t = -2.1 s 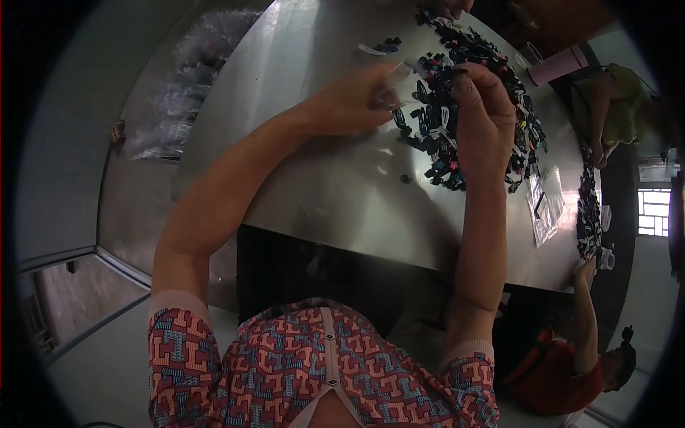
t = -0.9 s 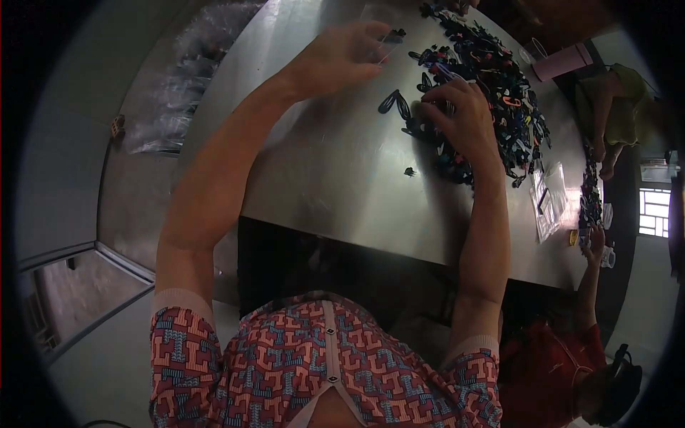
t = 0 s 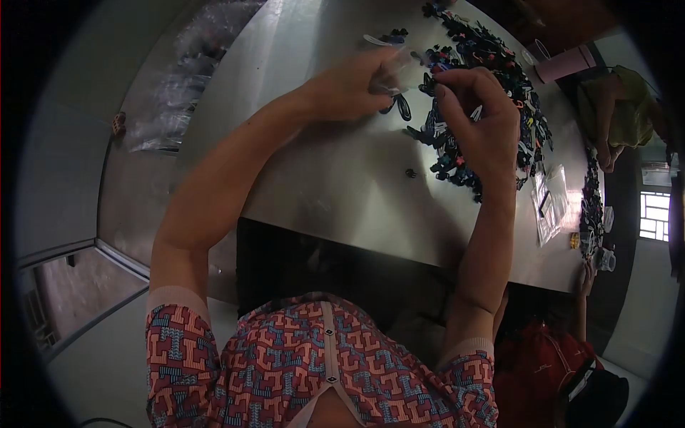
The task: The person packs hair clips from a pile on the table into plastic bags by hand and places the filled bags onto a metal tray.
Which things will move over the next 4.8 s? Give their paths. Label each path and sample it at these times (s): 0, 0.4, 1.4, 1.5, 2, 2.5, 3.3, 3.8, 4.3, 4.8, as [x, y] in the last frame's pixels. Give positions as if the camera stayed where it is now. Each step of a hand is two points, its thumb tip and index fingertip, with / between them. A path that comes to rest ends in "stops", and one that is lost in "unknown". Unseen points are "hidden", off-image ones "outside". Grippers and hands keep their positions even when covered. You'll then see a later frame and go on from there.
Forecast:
small clear plastic bag: [394, 73] [403, 85] outside [208, 9] [193, 106] hidden hidden hidden hidden hidden
dark hair clip: [431, 81] [429, 61] hidden hidden hidden hidden hidden hidden hidden hidden
left hand: [388, 101]/[408, 62] [395, 115]/[418, 75] outside [219, 2]/outside [192, 91]/[188, 91] [186, 70]/[160, 65] [412, 62]/[409, 43] [400, 71]/[402, 57] [400, 72]/[402, 60] [403, 75]/[406, 61]
right hand: [437, 97]/[435, 83] [439, 87]/[441, 64] [432, 88]/[426, 76] [437, 94]/[430, 83] [434, 119]/[427, 108] [450, 102]/[443, 89] [566, 189]/[566, 183] [548, 212]/[553, 211] [556, 202]/[560, 202] [571, 201]/[575, 199]

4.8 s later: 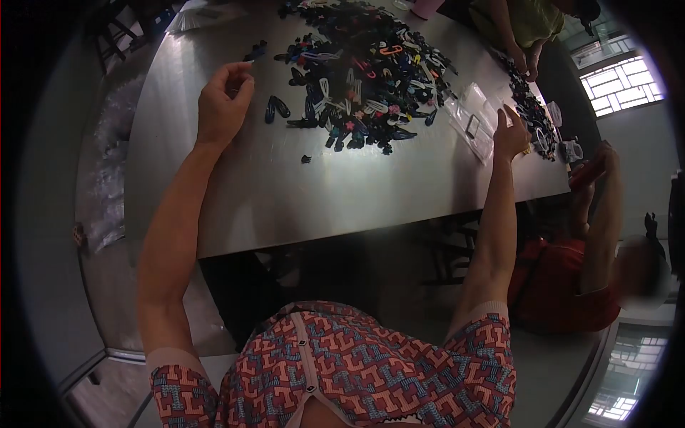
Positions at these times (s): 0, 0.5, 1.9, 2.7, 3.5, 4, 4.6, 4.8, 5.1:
small clear plastic bag: [490, 118] [274, 81] [269, 63] [269, 55] [255, 73] [262, 83] [259, 90] [263, 92] [267, 90]
left hand: [252, 81]/[250, 68] [272, 80]/[284, 71] [260, 75]/[264, 76] [262, 74]/[254, 63] [260, 100]/[261, 55] [260, 102]/[257, 54] [266, 101]/[264, 59] [271, 105]/[267, 61] [270, 107]/[269, 53]
right hand: [498, 108]/[503, 105] [299, 66]/[288, 50] [302, 55]/[296, 49] [294, 72]/[291, 72] [274, 82]/[288, 82] [275, 86]/[277, 86] [281, 105]/[265, 80] [283, 106]/[267, 88] [280, 104]/[273, 91]

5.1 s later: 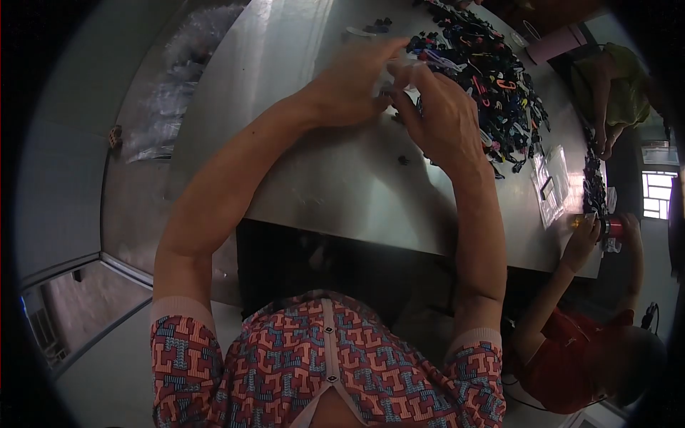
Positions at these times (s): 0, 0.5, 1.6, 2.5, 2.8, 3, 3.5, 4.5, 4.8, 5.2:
small clear plastic bag: [394, 75] [392, 80] [382, 53] [395, 69] [394, 71] [393, 66] [388, 61] [384, 58] [385, 57] [391, 64]
small black claw clip: [404, 159] [404, 159] hidden [411, 74] [405, 68] hidden hidden hidden hidden hidden
pair of dark snap clips: [385, 96] [385, 96] [385, 96] [385, 96] [385, 96] [385, 96] [385, 96] [389, 94] [388, 97] [421, 63]
left hand: [388, 93]/[412, 39] [376, 93]/[404, 47] [362, 73]/[386, 28] [375, 86]/[400, 44] [380, 90]/[404, 48] [377, 85]/[402, 42] [367, 80]/[396, 35] [369, 78]/[394, 33] [371, 76]/[388, 34] [375, 74]/[390, 37]
right hand: [404, 96]/[405, 81] [395, 106]/[391, 92] [425, 143]/[425, 132] [418, 86]/[421, 73] [411, 80]/[416, 69] [437, 89]/[441, 82] [424, 122]/[427, 115] [393, 98]/[404, 91] [394, 105]/[402, 97] [429, 78]/[433, 66]

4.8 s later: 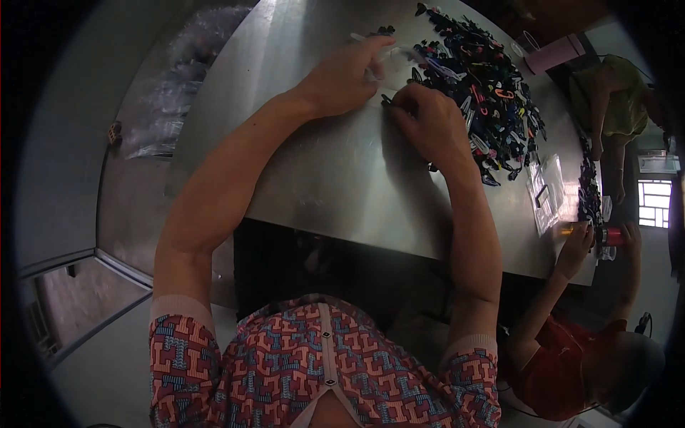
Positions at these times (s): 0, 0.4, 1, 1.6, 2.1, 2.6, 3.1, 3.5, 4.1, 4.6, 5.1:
small clear plastic bag: [389, 64] [394, 72] [395, 81] [392, 73] [391, 73] [390, 73] [393, 71] [391, 71] [389, 72] [401, 87] [405, 77]
pair of dark snap clips: [392, 103] [427, 72] [399, 81] hidden hidden hidden hidden hidden hidden hidden hidden
long dark hair clip: [406, 125] [406, 125] [406, 125] [406, 125] [406, 125] [406, 125] [411, 119] [414, 112] [419, 107] [418, 78] hidden
left hand: [374, 83]/[393, 42] [379, 81]/[394, 45] [386, 100]/[401, 57] [382, 95]/[397, 52] [381, 96]/[396, 55] [379, 93]/[393, 52] [381, 93]/[395, 50] [379, 93]/[392, 51] [379, 95]/[393, 52] [398, 113]/[419, 70] [405, 111]/[414, 68]
right hand: [396, 111]/[404, 104] [431, 86]/[435, 74] [414, 80]/[417, 71] [421, 110]/[426, 104] [423, 108]/[423, 99] [430, 112]/[427, 104] [416, 130]/[420, 124] [424, 124]/[417, 114] [428, 119]/[429, 110] [429, 78]/[433, 69] [423, 85]/[422, 75]

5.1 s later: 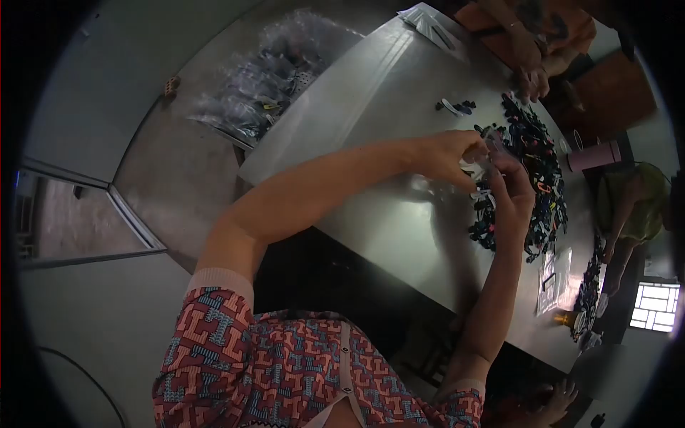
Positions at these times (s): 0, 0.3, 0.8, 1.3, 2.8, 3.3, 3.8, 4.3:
small clear plastic bag: [482, 158] [477, 161] [317, 46] [293, 85] hidden hidden hidden hidden
small clear plastic bag: hidden hidden hidden hidden [555, 266] [572, 278] [558, 238] [504, 223]
left hand: [474, 187]/[490, 152] [480, 147]/[483, 137] [317, 31]/[317, 27] [300, 71]/[297, 68] [472, 138]/[476, 120] [468, 148]/[474, 129] [497, 186]/[501, 166] [496, 209]/[496, 207]
right hand: [493, 170]/[495, 162] [494, 168]/[495, 157] [482, 174]/[480, 166] [477, 173]/[474, 163] [559, 276]/[567, 277] [579, 271]/[582, 271] [562, 258]/[564, 249] [556, 266]/[555, 269]

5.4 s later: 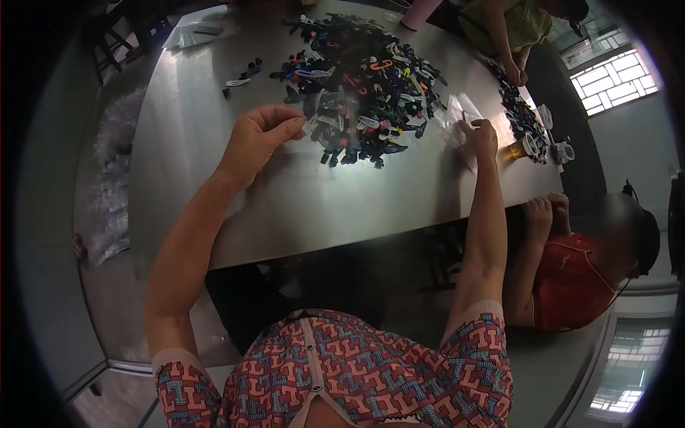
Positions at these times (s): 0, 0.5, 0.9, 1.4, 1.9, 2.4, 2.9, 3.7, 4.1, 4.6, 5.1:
small clear plastic bag: [332, 118] [298, 84] [292, 83] [282, 82] [275, 100] [277, 111] [278, 117] [279, 98] stops
left hand: [299, 121]/[302, 117] [271, 98]/[274, 96] [265, 96]/[266, 94] [272, 100]/[240, 70] [268, 126]/[271, 82] [277, 133]/[281, 92] [276, 140]/[288, 101] [265, 129]/[271, 91] stops
right hand: [464, 121]/[479, 121] [345, 67]/[331, 65] [306, 86]/[303, 70] [300, 86]/[301, 86] [298, 122]/[282, 110] [281, 123]/[278, 117] [280, 130]/[275, 114] [319, 96]/[313, 87] [334, 99]/[327, 89] [334, 107]/[334, 101] [366, 102]/[365, 94]

